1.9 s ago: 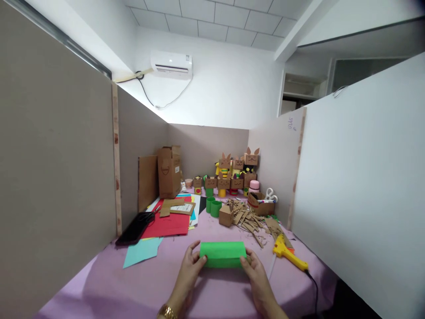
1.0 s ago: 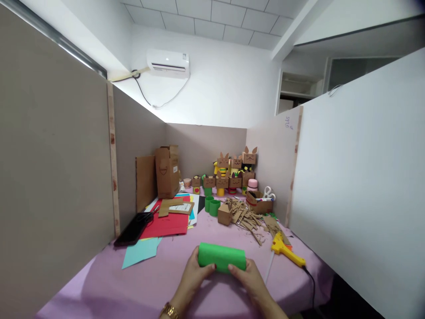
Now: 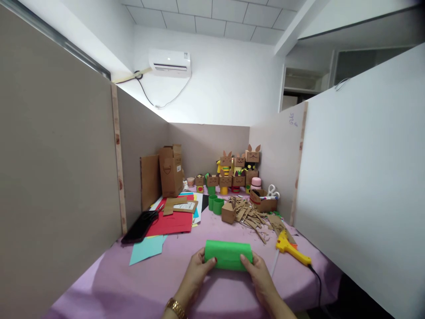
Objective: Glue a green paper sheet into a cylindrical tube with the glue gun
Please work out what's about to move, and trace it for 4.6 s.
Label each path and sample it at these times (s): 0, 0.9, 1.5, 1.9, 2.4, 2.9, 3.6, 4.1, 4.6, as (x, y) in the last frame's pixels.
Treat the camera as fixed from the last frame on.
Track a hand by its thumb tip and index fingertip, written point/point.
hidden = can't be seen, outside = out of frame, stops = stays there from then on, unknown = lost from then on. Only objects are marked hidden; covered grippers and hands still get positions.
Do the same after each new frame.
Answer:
left hand: (221, 259)/(219, 251) (211, 246)/(219, 247) (217, 252)/(221, 245) (219, 257)/(221, 246) (221, 260)/(224, 251) (224, 266)/(223, 257) (223, 262)/(219, 251) (213, 249)/(213, 249) (205, 246)/(206, 256)
right hand: (241, 254)/(235, 251) (250, 246)/(242, 247) (254, 247)/(248, 245) (255, 247)/(247, 246) (239, 259)/(234, 254) (235, 267)/(229, 259) (235, 264)/(231, 257) (244, 254)/(242, 248) (251, 264)/(244, 250)

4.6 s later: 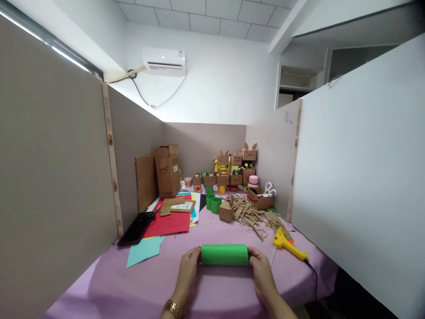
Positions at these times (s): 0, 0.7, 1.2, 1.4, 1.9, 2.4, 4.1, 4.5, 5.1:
long green paper tube: (224, 254) (223, 268) (222, 279) (223, 282) (221, 256) (226, 244) (229, 244) (232, 241) (232, 241)
left hand: (202, 246)/(203, 256) (216, 266)/(218, 274) (211, 304)/(219, 281) (207, 307)/(218, 280) (216, 272)/(223, 254) (230, 265)/(231, 249) (256, 243)/(252, 232) (227, 262)/(232, 269) (225, 262)/(216, 242)
right hand: (248, 262)/(241, 249) (236, 269)/(228, 261) (252, 290)/(236, 287) (262, 302)/(236, 307) (241, 241)/(238, 245) (232, 229)/(221, 238) (238, 226)/(229, 235) (239, 227)/(228, 234) (246, 228)/(231, 230)

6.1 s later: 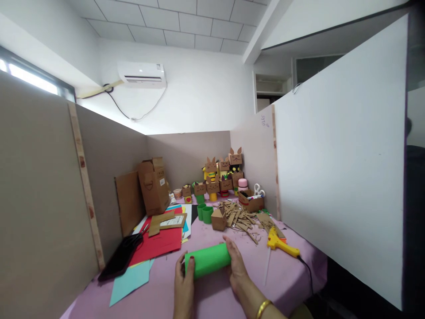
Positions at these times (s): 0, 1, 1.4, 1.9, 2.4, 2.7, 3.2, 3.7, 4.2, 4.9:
left hand: (190, 257)/(187, 252) (198, 262)/(199, 260) (197, 262)/(198, 260) (203, 264)/(205, 264) (201, 264)/(204, 265) (202, 263)/(202, 261) (202, 265)/(200, 263) (198, 263)/(200, 264) (191, 261)/(195, 261) (199, 264)/(200, 267)

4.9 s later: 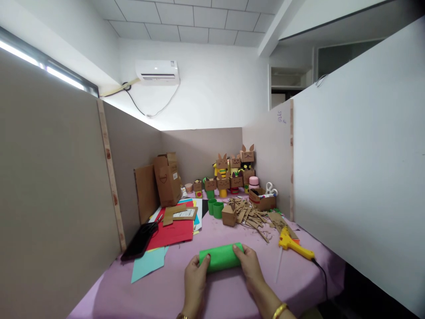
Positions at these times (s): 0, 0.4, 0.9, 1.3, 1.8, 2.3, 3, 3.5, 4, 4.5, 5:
long green paper tube: (221, 257) (220, 257) (220, 257) (221, 258) (219, 256) (221, 254) (224, 255) (222, 254) (224, 251) (222, 247) (222, 247)
left hand: (211, 253)/(211, 257) (212, 253)/(209, 257) (208, 253)/(209, 259) (206, 252)/(206, 262) (198, 251)/(204, 255) (202, 252)/(205, 261) (202, 250)/(208, 256) (203, 251)/(206, 252) (211, 254)/(209, 246) (211, 252)/(205, 245) (212, 251)/(204, 244)
right hand: (233, 245)/(234, 253) (231, 246)/(229, 251) (233, 244)/(231, 253) (233, 245)/(236, 254) (235, 243)/(233, 249) (239, 241)/(237, 247) (243, 240)/(241, 250) (242, 240)/(241, 251) (244, 238)/(241, 249) (245, 239)/(243, 241) (301, 247)/(294, 241)

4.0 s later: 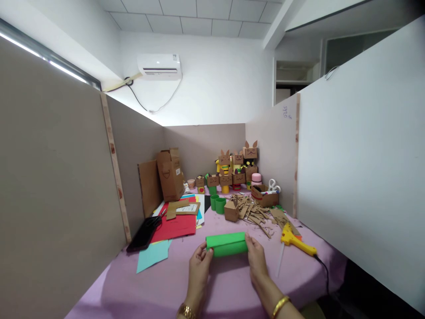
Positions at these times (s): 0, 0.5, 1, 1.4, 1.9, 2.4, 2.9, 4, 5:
yellow glue gun: (296, 241) (296, 241) (293, 235) (296, 230) (297, 235) stops
left hand: (214, 247)/(211, 240) (213, 246)/(207, 239) (214, 245)/(207, 238) (216, 244)/(208, 238) (214, 246)/(210, 240) (217, 249)/(217, 244) (220, 250)/(217, 247) (222, 253)/(221, 251) (215, 248)/(215, 248)
right hand: (246, 233)/(242, 243) (247, 234)/(244, 236) (302, 243)/(296, 237) (300, 234)/(300, 233) (248, 232)/(243, 243) (245, 239)/(243, 246) (237, 250)/(233, 247) (236, 253)/(232, 250) (241, 246)/(238, 250)

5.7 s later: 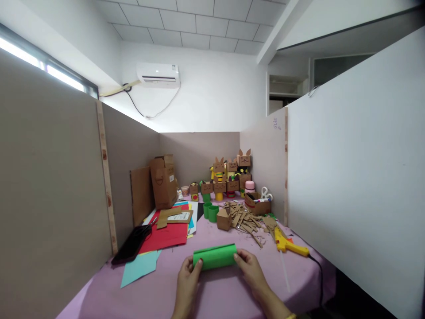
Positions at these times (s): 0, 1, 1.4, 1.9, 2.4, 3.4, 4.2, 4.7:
long green paper tube: (215, 257) (221, 263) (222, 264) (220, 259) (218, 257) (216, 252) stops
left hand: (202, 257)/(200, 256) (205, 258)/(202, 251) (203, 257)/(204, 256) (201, 257)/(198, 249) (195, 254)/(195, 246) (200, 256)/(196, 249) (199, 257)/(200, 259) (199, 256)/(199, 260)
right hand: (233, 254)/(229, 256) (239, 246)/(241, 258) (239, 246)/(242, 259) (237, 247)/(238, 259) (237, 249)/(236, 258) (233, 259)/(229, 255) (236, 251)/(233, 243) (236, 252)/(233, 247)

